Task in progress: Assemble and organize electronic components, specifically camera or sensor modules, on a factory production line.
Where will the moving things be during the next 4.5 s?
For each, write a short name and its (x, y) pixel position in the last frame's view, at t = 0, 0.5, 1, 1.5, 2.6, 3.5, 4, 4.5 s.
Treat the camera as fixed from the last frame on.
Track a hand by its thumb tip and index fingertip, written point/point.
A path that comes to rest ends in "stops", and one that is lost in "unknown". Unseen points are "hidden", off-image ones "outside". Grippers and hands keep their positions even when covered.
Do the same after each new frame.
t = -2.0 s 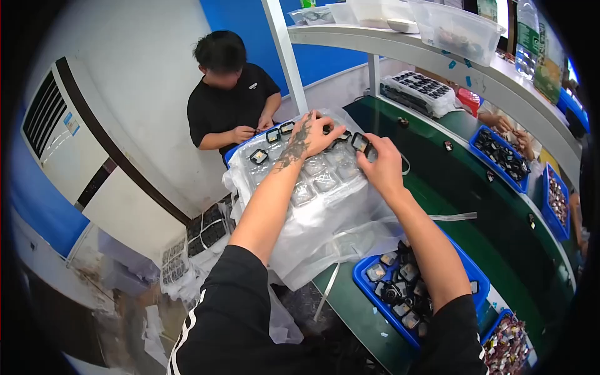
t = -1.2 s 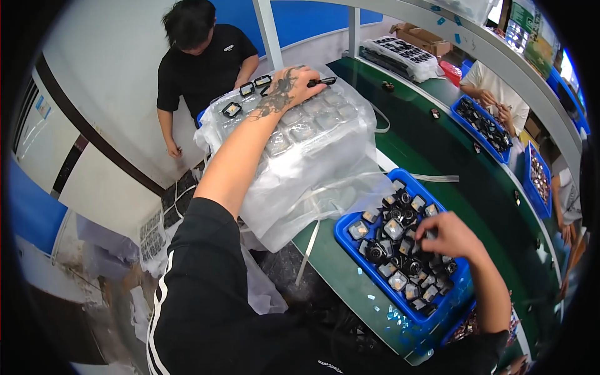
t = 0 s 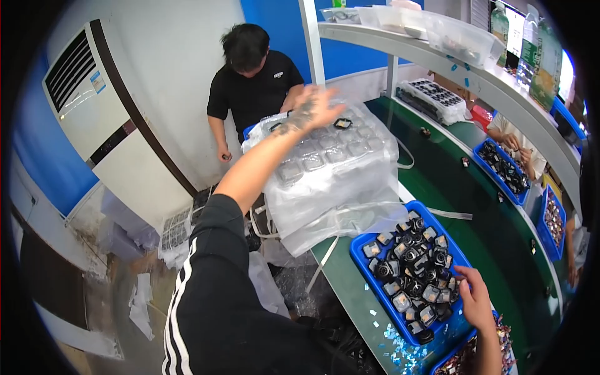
black camera module: (280, 127) (280, 127) (280, 127) (280, 127) (261, 129) hidden hidden hidden
handful of black camera modules: (278, 126) (314, 113) hidden hidden hidden hidden hidden hidden
left hand: (343, 108)/(333, 90) (353, 115)/(340, 108) (347, 129)/(341, 113) (346, 125)/(335, 114) (284, 129)/(274, 123) (430, 254)/(437, 230) (320, 172)/(316, 161) (309, 176)/(308, 174)
right hand: (462, 282)/(459, 269) (451, 308)/(447, 295) (445, 326)/(446, 310) (447, 336)/(453, 318) (438, 355)/(447, 336) (424, 369)/(434, 349) (413, 368)/(421, 346) outside/(419, 353)

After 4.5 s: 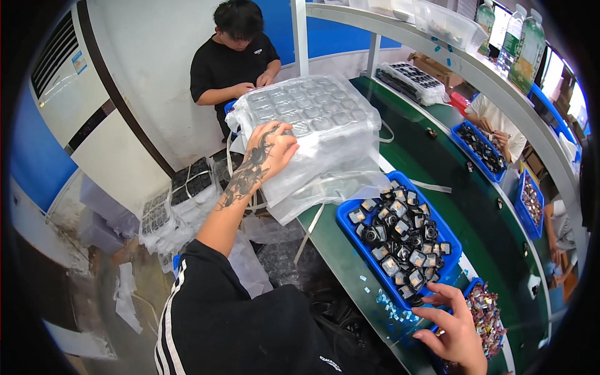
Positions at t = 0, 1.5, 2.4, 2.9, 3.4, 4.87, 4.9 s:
clear plastic tray: (305, 108) (178, 203) (275, 262) (287, 262) (286, 265) (278, 264) (278, 264)
white foam sheet: (323, 159) (260, 179) (315, 308) (335, 324) (345, 334) (239, 263) (237, 261)
left hand: (294, 145)/(292, 144) (168, 255)/(176, 254) (245, 265)/(245, 273) (292, 272)/(293, 258) (291, 273)/(290, 267) (213, 277)/(194, 273) (218, 268)/(200, 263)
right hand: (409, 338)/(417, 314) (322, 162)/(314, 145) (348, 367)/(348, 358) (354, 374)/(345, 362) (376, 356)/(384, 342) (337, 317)/(354, 289) (339, 318)/(356, 290)

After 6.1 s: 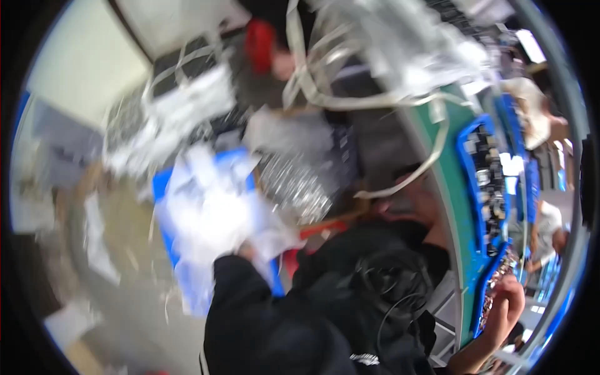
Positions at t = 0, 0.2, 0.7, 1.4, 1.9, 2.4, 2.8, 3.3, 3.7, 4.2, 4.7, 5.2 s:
white foam sheet: (225, 216) (222, 211) (233, 210) (378, 213) stops
white foam sheet: (409, 27) (409, 27) (409, 27) (409, 27) (493, 54) (505, 66) stops
handful of black camera modules: hidden (440, 12) (440, 12) outside outside (517, 51) (524, 112) (499, 159) hidden hidden hidden hidden
handful of black camera modules: hidden outside outside outside outside outside outside outside (458, 17) (441, 15) (449, 10) (449, 11)
black camera module: hidden hidden hidden hidden hidden hidden (493, 107) (493, 107) (473, 108) hidden hidden hidden
left hand: (254, 283)/(239, 275) (246, 249)/(233, 238) (241, 193)/(230, 183) outside outside outside outside (450, 3)/outside (440, 19)/(440, 18) (432, 36)/(429, 16) (441, 26)/(432, 9) (440, 19)/(438, 5)
right hand: (502, 293)/(501, 287) (522, 234)/(531, 194) (413, 24)/outside (407, 6)/outside outside (500, 41)/(504, 39) (512, 105)/(512, 106) (488, 154)/(489, 158) (467, 114)/(469, 106) (440, 129)/(441, 119) (438, 124)/(435, 109) (436, 125)/(433, 112)

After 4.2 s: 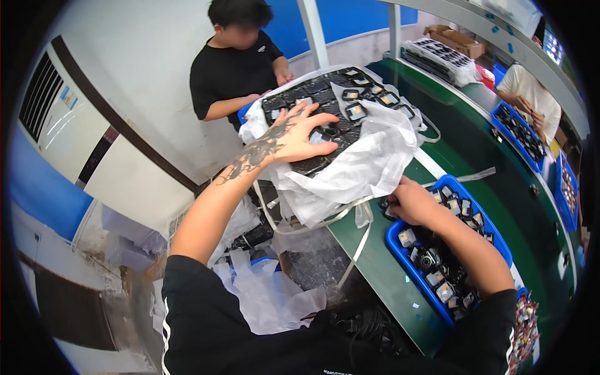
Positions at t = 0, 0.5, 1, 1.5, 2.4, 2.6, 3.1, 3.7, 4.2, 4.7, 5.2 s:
handful of black camera modules: (317, 134) (321, 122) (321, 123) (320, 127) (456, 223) hidden hidden hidden hidden hidden hidden
handful of black camera modules: hidden hidden hidden hidden (388, 100) (388, 100) (383, 97) (387, 99) (393, 112) (428, 136) hidden
handful of black camera modules: hidden hidden hidden hidden (356, 103) (356, 103) (356, 103) (362, 105) (346, 109) (325, 102) (345, 114)
left hand: (331, 149)/(333, 121) (337, 131)/(331, 114) (334, 125)/(335, 105) (330, 130)/(324, 120) (474, 236)/(472, 218) (480, 256)/(485, 229) (288, 133)/(282, 121) (367, 104)/(370, 100) (345, 89)/(335, 93) (319, 68)/(313, 88) (340, 96)/(326, 110)
right hand: (394, 212)/(394, 202) (394, 206)/(389, 193) (389, 210)/(384, 198) (388, 208)/(386, 202) (498, 218)/(500, 212) (500, 191)/(500, 189) (379, 113)/(372, 95) (379, 124)/(372, 110) (376, 127)/(385, 116) (407, 140)/(420, 136) (394, 160)/(398, 150)

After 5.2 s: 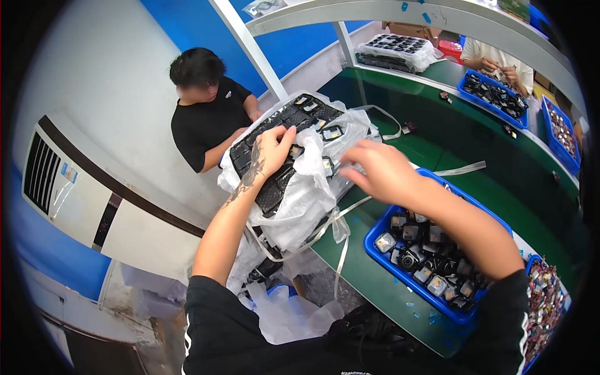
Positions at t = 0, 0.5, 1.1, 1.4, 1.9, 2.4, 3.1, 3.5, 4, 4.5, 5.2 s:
white foam sheet: (309, 183) (309, 183) (309, 183) (309, 183) (309, 183) (309, 183) (309, 183) (309, 155) (323, 171) (361, 189) (373, 199)
handful of black camera modules: (292, 148) (262, 138) (246, 158) (402, 223) hidden hidden hidden hidden hidden hidden hidden
black camera module: (331, 133) (335, 135) (327, 131) (342, 125) (468, 219) hidden hidden hidden hidden hidden hidden
handful of black camera modules: (306, 104) (306, 104) (306, 104) (306, 104) (306, 104) (308, 111) (319, 122) (283, 107) (308, 118) (409, 178) hidden
left hand: (293, 128)/(286, 144) (282, 133)/(277, 141) (266, 146)/(259, 157) (413, 221)/(399, 223) (375, 186)/(374, 176) (318, 115)/(315, 102) (325, 128)/(322, 123) (284, 103)/(288, 110) (317, 116)/(325, 109) (410, 187)/(425, 176) (453, 244)/(466, 228)
right hand: (348, 176)/(351, 166) (336, 133)/(338, 125) (332, 142)/(329, 135) (347, 125)/(344, 117) (463, 238)/(462, 226) (456, 247)/(456, 234) (473, 258)/(474, 241) (509, 272)/(512, 257) (493, 290)/(496, 274) (481, 317)/(484, 300) (489, 361)/(499, 351)

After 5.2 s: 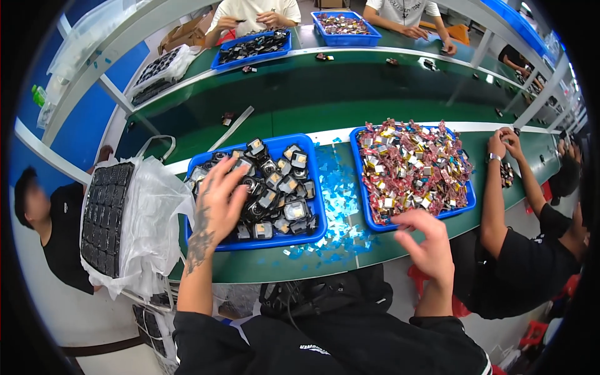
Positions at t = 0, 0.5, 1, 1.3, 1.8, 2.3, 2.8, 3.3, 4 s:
small red circuit board: hidden (381, 175) (412, 156) (416, 170) (342, 185) (336, 184) (346, 193) (332, 197) (328, 204)
black camera module: hidden hidden hidden hidden hidden hidden (290, 161) (328, 179) (331, 183)
left hand: (244, 189)/(245, 168) (136, 208)/(137, 192) (288, 186)/(290, 174) (302, 196)/(308, 182) (340, 197)/(341, 195) (333, 192)/(337, 194) (297, 157)/(285, 149) (325, 178)/(324, 169) (323, 201)/(327, 180)
right hand: (399, 236)/(397, 222) (380, 181)/(380, 168) (413, 158)/(413, 149) (418, 163)/(419, 158) (343, 181)/(348, 175) (355, 187)/(348, 181) (360, 185)/(359, 182) (340, 198)/(337, 191) (332, 193)/(332, 189)

